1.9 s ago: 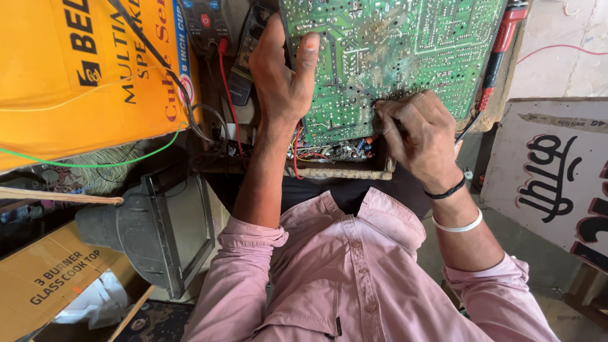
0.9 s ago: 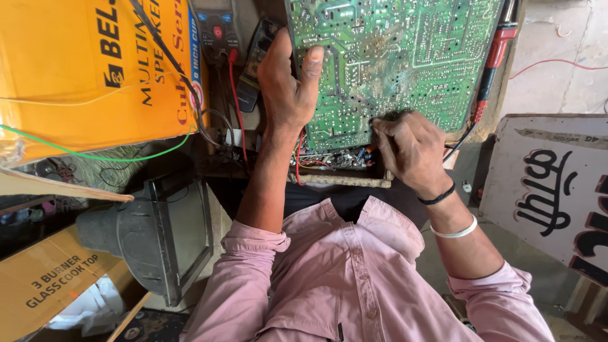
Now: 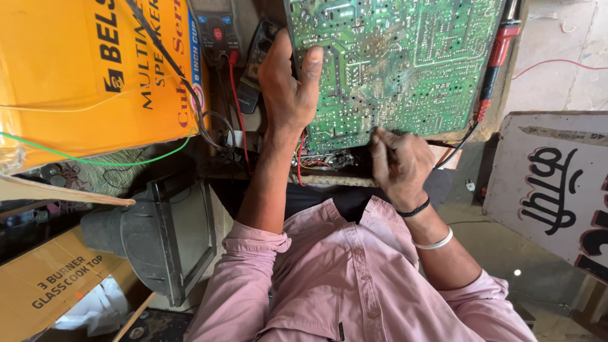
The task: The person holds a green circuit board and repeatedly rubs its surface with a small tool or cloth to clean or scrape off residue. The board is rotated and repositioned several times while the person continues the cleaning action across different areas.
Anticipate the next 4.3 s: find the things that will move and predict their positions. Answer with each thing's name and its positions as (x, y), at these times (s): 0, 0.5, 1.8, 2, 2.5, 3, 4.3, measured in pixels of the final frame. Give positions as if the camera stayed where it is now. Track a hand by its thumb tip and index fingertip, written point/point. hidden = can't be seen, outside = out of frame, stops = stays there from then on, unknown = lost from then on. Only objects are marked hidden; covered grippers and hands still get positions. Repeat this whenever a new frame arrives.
left hand: (315, 54)/(314, 40) (317, 56)/(309, 27) (319, 55)/(312, 31) (320, 55)/(313, 30) (321, 54)/(314, 31) (320, 52)/(313, 30) (317, 55)/(311, 35)

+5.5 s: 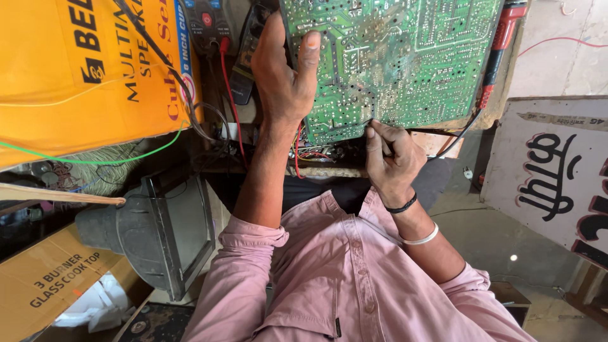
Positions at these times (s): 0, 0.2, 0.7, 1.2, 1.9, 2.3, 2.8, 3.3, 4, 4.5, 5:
green circuit board: (386, 37) (385, 38) (386, 35) (387, 37) (400, 35) (407, 23) (406, 28) (407, 28) (405, 27) (401, 29) (399, 26)
small metal scraper blade: (370, 123) (370, 126) (358, 132) (367, 141) (442, 136) (456, 109) (456, 109) (439, 112) (436, 113) (441, 110) (428, 109)
left hand: (314, 41)/(306, 21) (313, 41)/(305, 19) (312, 39)/(304, 15) (315, 35)/(309, 30) (320, 31)/(314, 19) (328, 27)/outside (339, 28)/outside (338, 27)/outside (339, 27)/outside (337, 28)/outside (334, 26)/outside
right hand: (370, 128)/(374, 126) (369, 130)/(375, 128) (362, 136)/(368, 134) (375, 142)/(381, 140) (448, 140)/(451, 134) (459, 113)/(466, 108) (457, 115)/(462, 117) (450, 113)/(453, 115) (445, 113)/(446, 122) (441, 115)/(444, 117) (434, 113)/(437, 117)

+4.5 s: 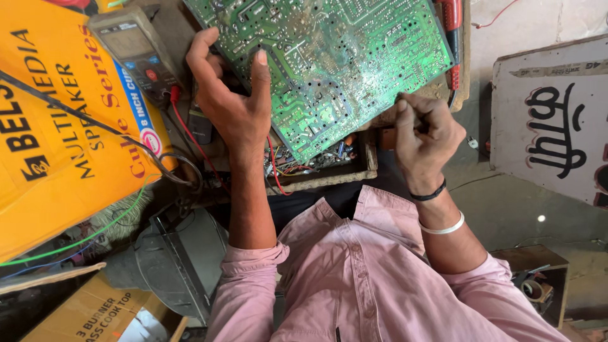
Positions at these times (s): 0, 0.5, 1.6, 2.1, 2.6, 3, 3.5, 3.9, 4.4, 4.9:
green circuit board: (322, 38) (316, 37) (309, 46) stops
small metal scraper blade: (399, 99) (385, 101) (409, 98) (404, 97) (406, 95) (406, 95) (405, 97) (406, 97) (401, 94) (398, 92)
black keypad mobile phone: (199, 116) (199, 116) (216, 103) (196, 231) (280, 197) (333, 204) (351, 205) (353, 204) (312, 174) (221, 82)
left hand: (262, 53)/(219, 35) (258, 52)/(215, 34) (233, 121)/(196, 115) (231, 246)/(214, 199) (281, 200)/(282, 173) (314, 176)/(343, 181) (331, 175)/(357, 186) (334, 176)/(359, 189) (315, 175)/(323, 169) (228, 86)/(203, 57)
right hand: (400, 104)/(404, 105) (392, 104)/(397, 107) (405, 105)/(420, 85) (400, 102)/(412, 85) (398, 102)/(417, 79) (398, 101)/(416, 76) (397, 103)/(416, 80) (398, 101)/(414, 83) (395, 99)/(409, 78) (395, 98)/(406, 78)

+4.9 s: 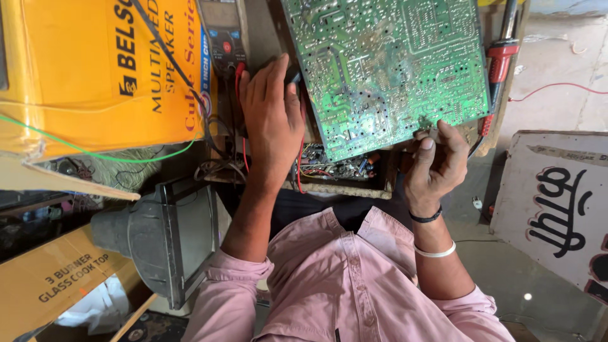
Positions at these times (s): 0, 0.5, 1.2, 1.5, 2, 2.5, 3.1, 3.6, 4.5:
small metal scraper blade: (433, 134) (453, 128) (417, 123) (384, 102) (379, 103) (381, 101) (381, 102) (382, 103) (380, 111)
black keypad mobile phone: (293, 78) (264, 101) (268, 99) (263, 99) stops
left hand: (293, 84)/(283, 54) (308, 91)/(299, 63) (306, 94)/(298, 66) (303, 93)/(296, 64) (301, 92)/(295, 66) (301, 92)/(296, 66) stops
right hand: (430, 138)/(443, 124) (451, 132)/(458, 121) (424, 125)/(424, 118) (403, 113)/(389, 102) (394, 110)/(383, 101) (396, 109)/(387, 98) (392, 108)/(386, 99) (392, 110)/(387, 100) (391, 118)/(384, 108)

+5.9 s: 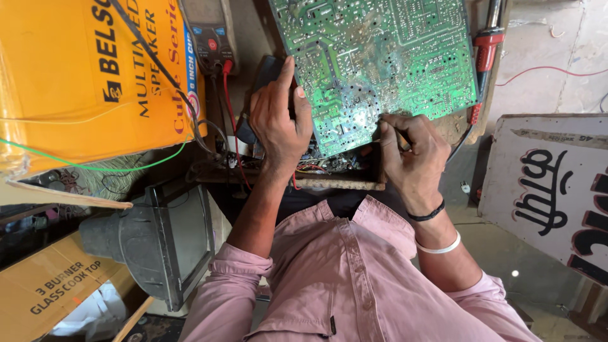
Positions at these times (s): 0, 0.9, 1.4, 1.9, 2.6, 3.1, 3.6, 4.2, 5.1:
small metal scraper blade: (381, 120) (384, 126) (383, 127) (407, 129) hidden hidden (457, 106) (462, 79) (460, 77)
black keypad mobile phone: (255, 97) (255, 96) (256, 96) (263, 94) (269, 93) (269, 94) (270, 93) (272, 90) (272, 87)
right hand: (388, 124)/(391, 121) (386, 130)/(391, 131) (385, 131)/(388, 132) (412, 130)/(417, 128) (401, 325)/(384, 321) (407, 280)/(404, 282) (461, 109)/(466, 102) (470, 81)/(473, 81) (465, 81)/(466, 82)

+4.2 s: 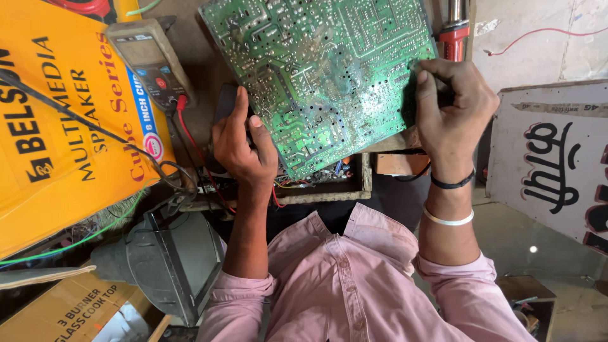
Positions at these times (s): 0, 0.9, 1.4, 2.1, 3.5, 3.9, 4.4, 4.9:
small metal scraper blade: (417, 68) (415, 67) (413, 70) (353, 58) (353, 63) (355, 77) (333, 55) (324, 66)
right hand: (426, 70)/(429, 69) (421, 70)/(422, 71) (416, 73)/(416, 72) (367, 63)/(362, 61) (371, 67)/(365, 65) (374, 71)/(365, 72) (355, 57)/(345, 57) (341, 63)/(333, 64)

